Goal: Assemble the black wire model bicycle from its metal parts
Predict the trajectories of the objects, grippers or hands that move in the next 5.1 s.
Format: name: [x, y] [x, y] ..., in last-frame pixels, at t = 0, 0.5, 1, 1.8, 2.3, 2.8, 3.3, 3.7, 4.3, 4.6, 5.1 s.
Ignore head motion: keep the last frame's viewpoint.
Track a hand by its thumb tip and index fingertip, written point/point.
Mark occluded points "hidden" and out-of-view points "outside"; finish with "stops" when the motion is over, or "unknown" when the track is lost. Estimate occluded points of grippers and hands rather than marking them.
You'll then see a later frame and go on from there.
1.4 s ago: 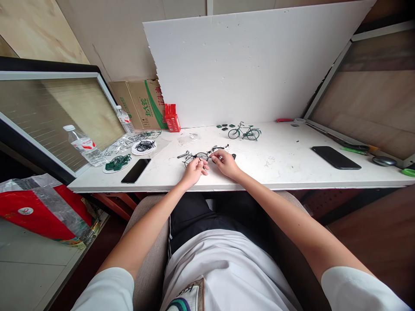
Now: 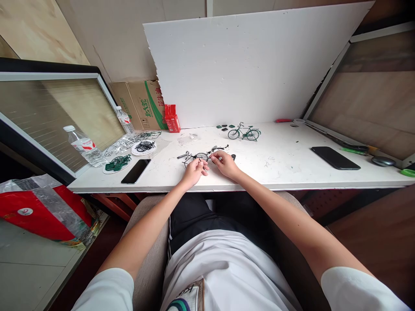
left hand: [204, 160]/[206, 165] [204, 161]/[206, 165] [204, 161]/[206, 165] [205, 163]/[211, 165] [207, 167]/[213, 170] stops

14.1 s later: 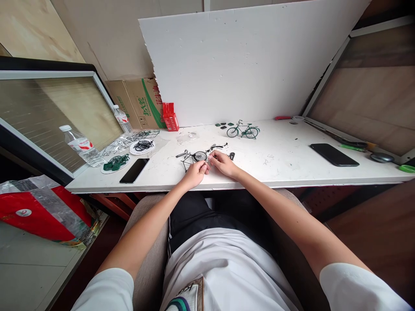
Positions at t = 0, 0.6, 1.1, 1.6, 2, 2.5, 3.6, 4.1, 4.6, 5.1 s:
left hand: [206, 166]/[209, 169] [206, 166]/[209, 170] [206, 166]/[209, 170] [206, 166]/[209, 170] [206, 164]/[208, 168] [208, 165]/[210, 169] [207, 165]/[210, 169] [206, 165]/[210, 169] [207, 164]/[210, 168] [206, 162]/[204, 162]
right hand: [209, 157]/[211, 161] [208, 157]/[211, 162] [208, 157]/[211, 162] [208, 157]/[211, 162] [208, 157]/[210, 162] [209, 156]/[211, 161] [210, 156]/[212, 161] [211, 153]/[212, 164] [216, 148]/[215, 159] [211, 153]/[213, 156]

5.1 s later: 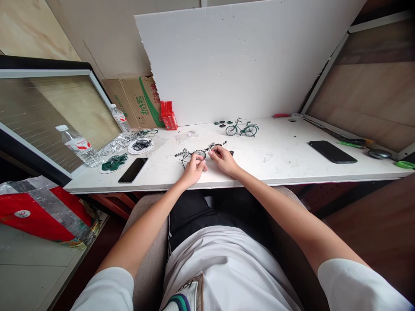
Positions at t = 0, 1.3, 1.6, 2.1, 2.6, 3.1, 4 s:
black model bicycle frame with wheel: [191, 155] [191, 155] [191, 155] [191, 155] [191, 156] [194, 153] [200, 149]
left hand: [205, 161]/[203, 161] [202, 155]/[200, 158] [203, 155]/[199, 158] [185, 150]/[176, 145] [189, 161]/[183, 160] [196, 159]/[190, 158] [210, 160]/[206, 157]

